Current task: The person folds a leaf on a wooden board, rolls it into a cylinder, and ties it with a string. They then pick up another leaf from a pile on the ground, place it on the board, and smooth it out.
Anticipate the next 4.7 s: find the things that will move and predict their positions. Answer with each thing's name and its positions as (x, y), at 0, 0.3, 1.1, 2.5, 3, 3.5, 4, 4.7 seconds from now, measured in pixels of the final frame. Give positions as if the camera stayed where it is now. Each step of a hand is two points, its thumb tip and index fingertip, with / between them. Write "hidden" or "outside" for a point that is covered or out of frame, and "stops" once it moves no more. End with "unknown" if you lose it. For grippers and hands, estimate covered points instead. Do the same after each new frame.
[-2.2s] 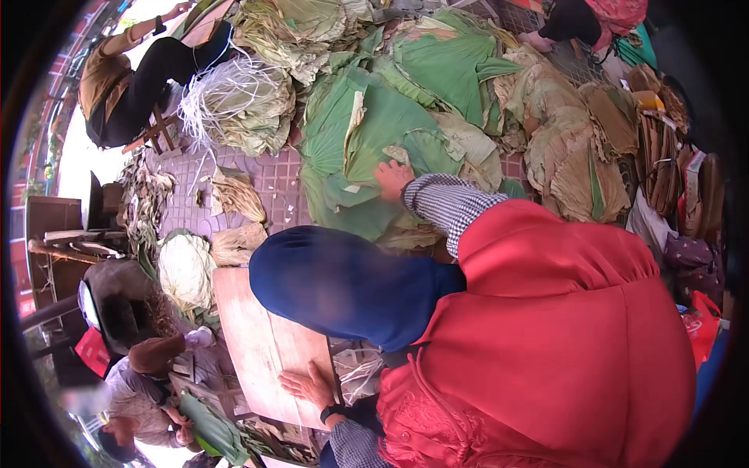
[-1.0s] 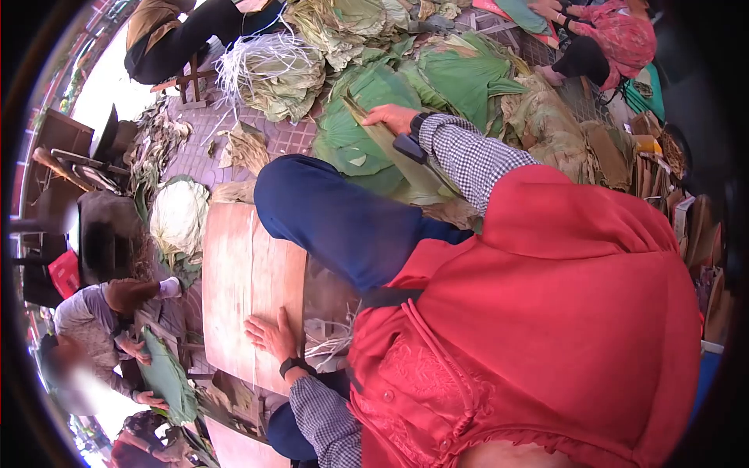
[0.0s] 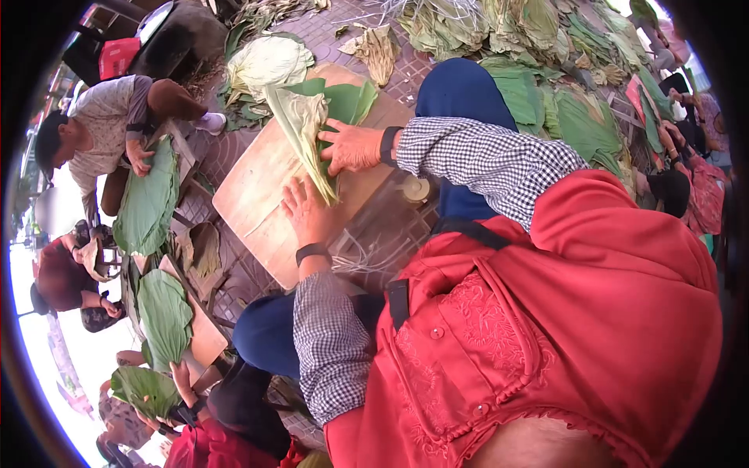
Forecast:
large round green leaf: (315, 123) (311, 132) (288, 164) (282, 161) (273, 172) stops
wrinkled green leaf with pale underside: hidden hidden (539, 160) (539, 160) (541, 163) (544, 165) (568, 131) (311, 157)
left hand: (334, 196)/(306, 176) (296, 185)/(281, 180) (289, 222)/(303, 221) (325, 206)/(295, 197) unknown
right hand: (346, 168)/(339, 174) (349, 171)/(341, 179) (350, 190)/(333, 178) (315, 183)/(303, 147) (513, 126)/(517, 122) (534, 178)/(540, 174) (573, 130)/(563, 125) (303, 140)/(290, 145)

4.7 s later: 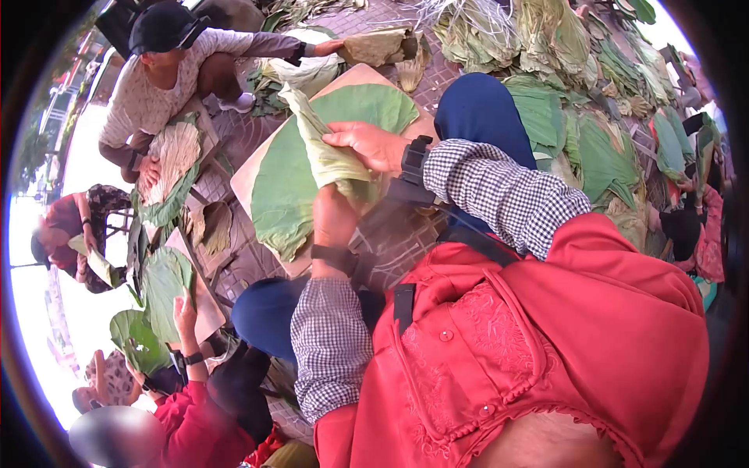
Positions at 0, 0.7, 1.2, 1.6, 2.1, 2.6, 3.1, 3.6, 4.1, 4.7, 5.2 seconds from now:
wrinkled green leaf with pale underside: (329, 152) (331, 157) (338, 166) (342, 168) (327, 160) (329, 170) (332, 163) (328, 165) (333, 159) (341, 159) (346, 151)
left hand: (350, 183)/(350, 170) (310, 174)/(307, 165) (314, 179)/(319, 173) (314, 181)/(319, 179) (297, 193)/(296, 196) (290, 201)/(296, 195) (294, 198)/(298, 199) (299, 193)/(296, 197) (296, 191)/(299, 196) (299, 204)/(293, 204) (370, 167)/(345, 151)
right hand: (324, 135)/(312, 138) (348, 134)/(346, 137) (340, 164)/(333, 145) (362, 122)/(354, 128) (370, 109)/(363, 114) (348, 138)/(342, 125) (365, 133)/(364, 113) (364, 140)/(359, 141) (339, 171)/(335, 163) (341, 202)/(321, 186) (343, 202)/(322, 184)

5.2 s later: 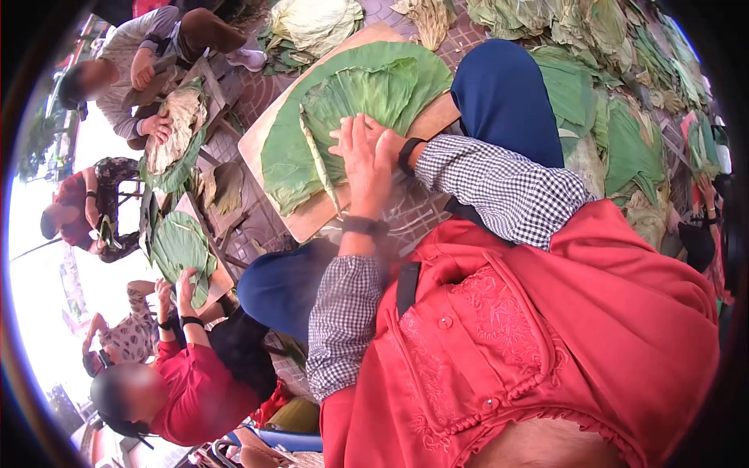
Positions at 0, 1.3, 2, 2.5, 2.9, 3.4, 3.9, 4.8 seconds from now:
wrinkled green leaf with pale underside: (357, 116) (346, 125) stops
left hand: (382, 135)/(355, 116) (282, 189)/(275, 189) (336, 155)/(315, 139) (303, 171)/(271, 161) (287, 181)/(259, 176) (344, 160)/(320, 142) (321, 148)/(297, 131) (301, 168)/(268, 159)

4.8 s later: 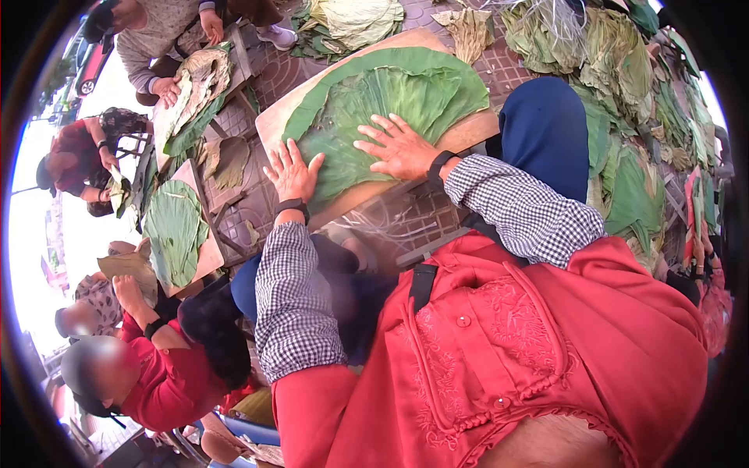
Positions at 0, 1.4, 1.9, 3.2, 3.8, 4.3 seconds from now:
wrinkled green leaf with pale underside: (377, 119) (387, 109) (394, 109) (366, 119) (375, 115) (375, 115)
left hand: (320, 156)/(286, 141) (330, 157)/(303, 146) (317, 134)/(302, 139) (293, 163)/(276, 160) (349, 144)/(319, 124) (344, 144)/(311, 127)
right hand: (375, 168)/(359, 143) (387, 159)/(371, 132) (415, 181)/(386, 141) (392, 161)/(387, 150) (401, 174)/(388, 152) (394, 166)/(384, 147)

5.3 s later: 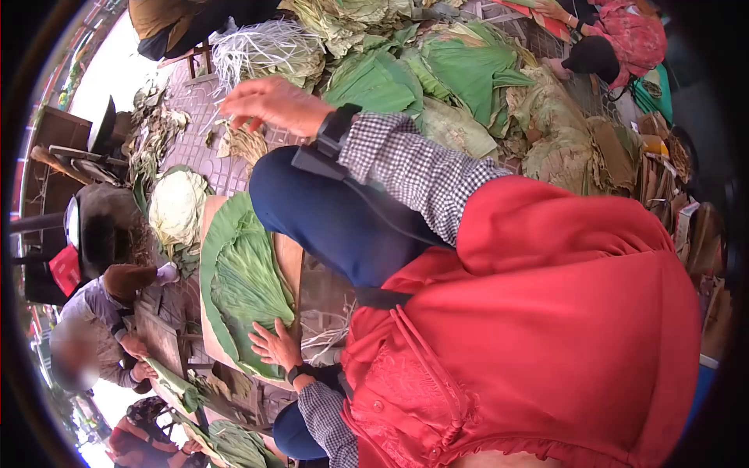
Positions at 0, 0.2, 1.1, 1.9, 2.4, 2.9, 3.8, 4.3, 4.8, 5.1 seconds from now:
small fan-shaped green leaf: (372, 84) (372, 84) (356, 103) (193, 263) (226, 312) (234, 308) (237, 294) (233, 290) (243, 289) (243, 289)
left hand: (278, 321)/(253, 324) (277, 322)/(253, 325) (277, 321)/(253, 325) (261, 330)/(252, 330) (256, 337)/(253, 334) (257, 334)/(261, 334) (270, 333)/(262, 333) (283, 305)/(252, 308) stops
right hand: (228, 110)/(224, 114) (351, 126)/(352, 121) (373, 115)/(377, 104) (204, 243)/(197, 253) (234, 297)/(235, 305) (232, 288)/(233, 294) (256, 307)/(235, 297) (268, 309)/(244, 299) (182, 291)/(169, 273) (322, 92)/(324, 91)

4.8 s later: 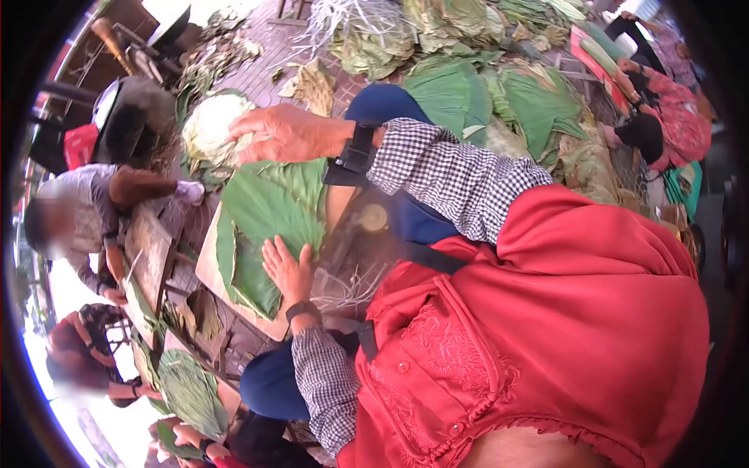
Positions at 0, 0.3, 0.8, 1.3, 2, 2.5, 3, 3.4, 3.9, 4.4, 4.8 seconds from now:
broad veined green leaf: (451, 99) (451, 99) (451, 99) (465, 90) (472, 109) (382, 38) (247, 247) (249, 244) (257, 226) (257, 236) (255, 222)
left hand: (307, 249)/(275, 237) (302, 250)/(275, 239) (301, 250)/(276, 238) (304, 249)/(275, 238) (288, 250)/(272, 242) (263, 242)/(274, 236) (230, 289)/(251, 262) (256, 268)/(249, 265) (263, 274)/(256, 274) (266, 283)/(260, 289) (285, 250)/(251, 246)
right hand: (244, 161)/(232, 142) (427, 66)/(426, 67) (431, 147)/(433, 137) (477, 155)/(476, 155) (462, 158)/(460, 157) (368, 21)/(362, 22) (311, 219)/(303, 220) (289, 195)/(282, 197) (299, 177)/(301, 178) (296, 190)/(291, 184) (302, 238)/(277, 219)

